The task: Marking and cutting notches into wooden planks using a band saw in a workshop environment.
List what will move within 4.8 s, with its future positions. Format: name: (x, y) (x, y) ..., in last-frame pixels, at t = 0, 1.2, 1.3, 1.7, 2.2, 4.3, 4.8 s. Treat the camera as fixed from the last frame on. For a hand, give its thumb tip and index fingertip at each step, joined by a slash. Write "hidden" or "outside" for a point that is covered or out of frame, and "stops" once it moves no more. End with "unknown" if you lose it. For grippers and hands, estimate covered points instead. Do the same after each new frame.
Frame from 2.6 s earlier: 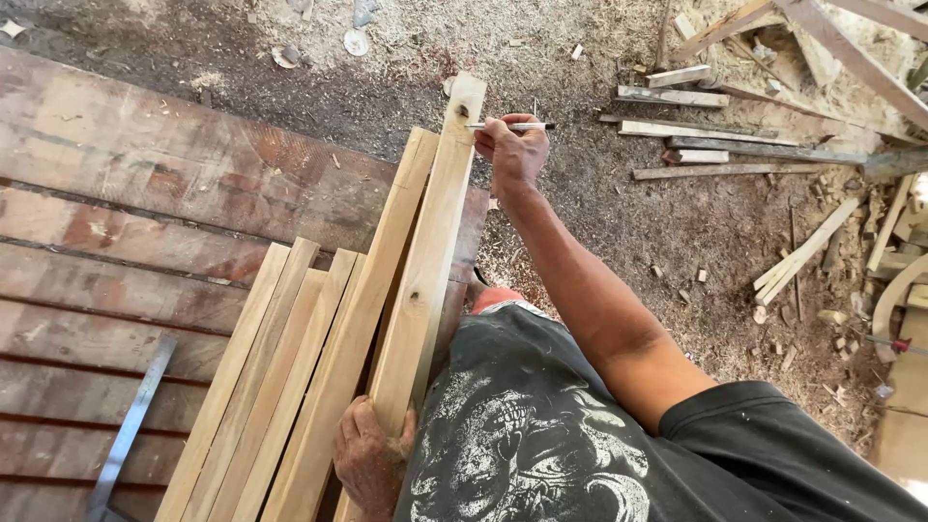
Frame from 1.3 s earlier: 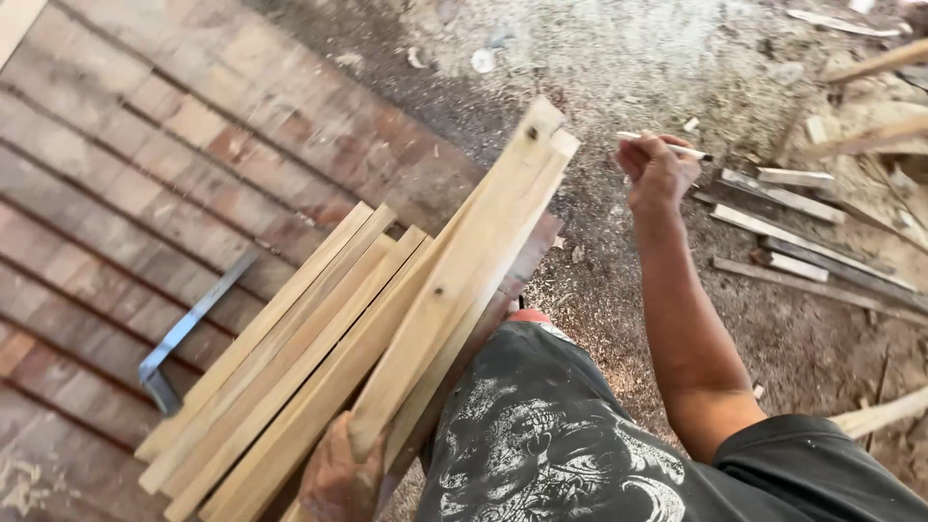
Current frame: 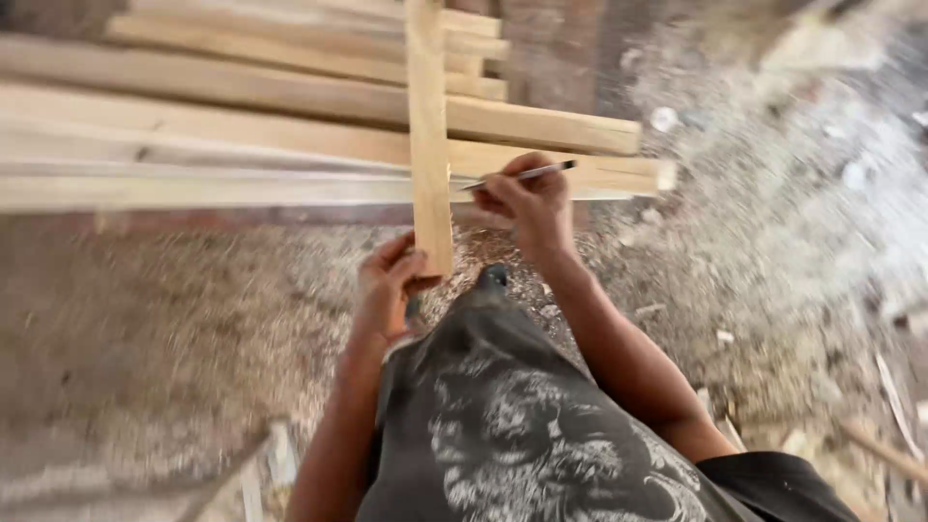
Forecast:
pale wooden plank with dark knots: (426, 109) (433, 119) (435, 117) (428, 114) (416, 99) (304, 24) (304, 24)
slim marking pen with black end: (519, 175) (518, 216) (519, 237) (516, 200) (512, 242) hidden hidden
left hand: (421, 257)/(422, 236) (449, 257)/(453, 236) (449, 256)/(452, 235) (447, 257)/(449, 239) (443, 256)/(447, 237) (513, 277)/(509, 272) (696, 171)/(694, 159)
right hand: (499, 176)/(509, 174) (491, 217)/(502, 216) (492, 234)/(503, 235) (483, 201)/(492, 203) (486, 244)/(493, 246) unknown

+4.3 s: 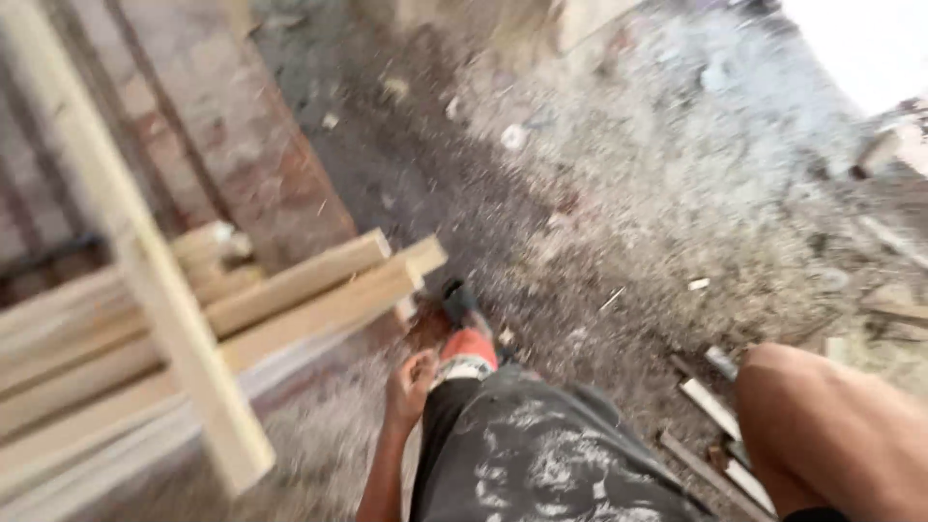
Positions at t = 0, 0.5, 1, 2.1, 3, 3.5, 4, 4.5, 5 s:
pale wooden plank with dark knots: (123, 232) (123, 232) (123, 232) (306, 173) outside (527, 99) (576, 197) (499, 151) (530, 107)
left hand: (429, 362)/(429, 356) (523, 228)/(524, 217) (305, 283)/(274, 281) (462, 287)/(443, 278) outside outside unknown

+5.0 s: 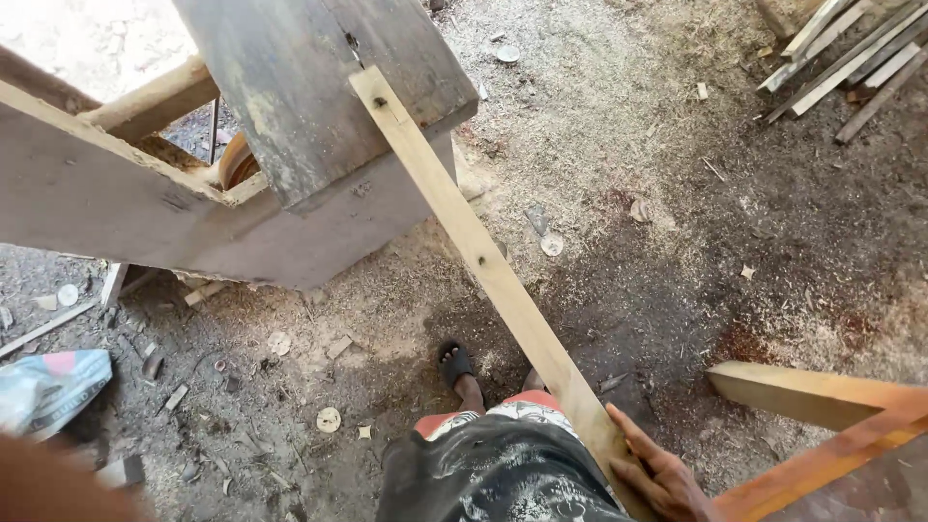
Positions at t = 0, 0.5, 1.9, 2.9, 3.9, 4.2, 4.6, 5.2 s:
pale wooden plank with dark knots: (500, 287) (507, 295) (504, 282) (520, 297) (513, 287) (509, 289) (505, 282) (516, 292)
left hand: (336, 288)/(281, 242) (483, 261)/(436, 226) (485, 262)/(440, 225) (495, 268)/(447, 237) (490, 261)/(442, 228) (487, 260)/(439, 226) (485, 259)/(441, 223) (489, 266)/(440, 233)
right hand: (618, 465)/(616, 411) (618, 461)/(610, 419) (626, 461)/(617, 422) (656, 455)/(643, 417) (642, 447)/(632, 407) (637, 447)/(627, 408) (621, 457)/(613, 417) (650, 447)/(637, 408)

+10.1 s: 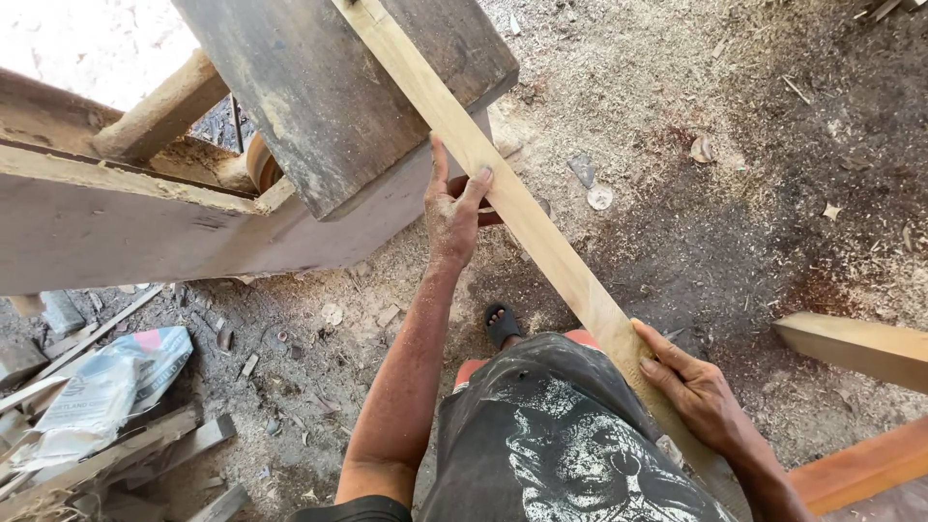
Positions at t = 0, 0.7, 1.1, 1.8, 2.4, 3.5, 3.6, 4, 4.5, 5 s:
pale wooden plank with dark knots: (512, 203) (512, 202) (516, 201) (519, 201) (518, 193) (520, 188) (520, 188) (520, 187) (576, 224) (624, 226)
left hand: (485, 172)/(427, 136) (483, 168)/(427, 133) (484, 168)/(427, 132) (489, 167)/(434, 132) (487, 162)/(432, 128) (489, 157)/(435, 124) (489, 157)/(434, 123) (489, 154)/(434, 121) (549, 193)/(489, 158) (570, 218)/(566, 207)
right hand: (647, 365)/(641, 326) (647, 361)/(641, 321) (649, 360)/(641, 320) (656, 356)/(648, 317) (655, 350)/(648, 312) (658, 345)/(649, 306) (658, 345)/(650, 306) (657, 343)/(650, 304) (700, 393)/(703, 335) (756, 360)/(784, 302)

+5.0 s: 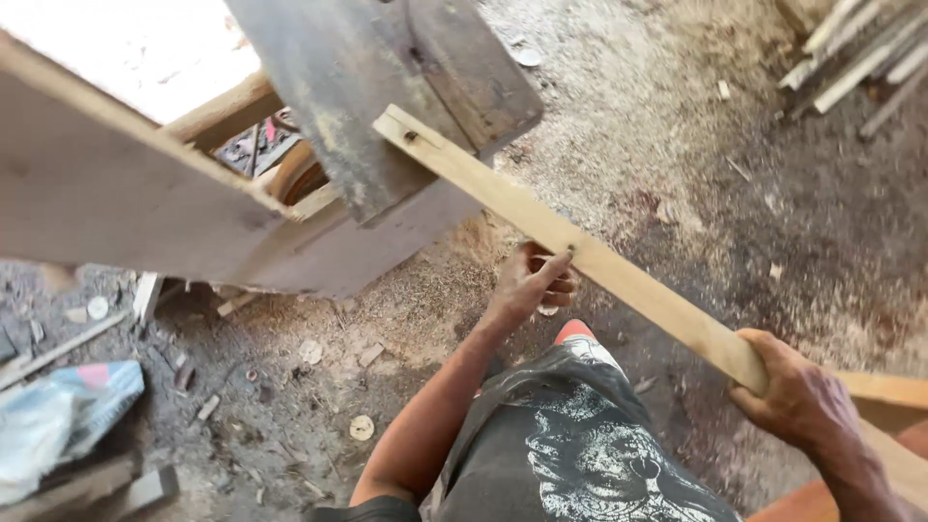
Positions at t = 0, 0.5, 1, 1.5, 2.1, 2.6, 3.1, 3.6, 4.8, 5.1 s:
pale wooden plank with dark knots: (602, 265) (651, 120) (614, 17) (611, 10) (613, 4) (613, 4) (610, 1) outside outside outside
left hand: (557, 255)/(549, 248) (407, 162)/(339, 124) (415, 172)/(372, 147) (420, 165)/(379, 139) (423, 163)/(379, 139) (423, 164)/(379, 140) (426, 162)/(380, 139) (423, 159)/(377, 137) stops
right hand: (728, 388)/(743, 333) (791, 145)/(798, 90) outside outside outside outside outside outside outside outside

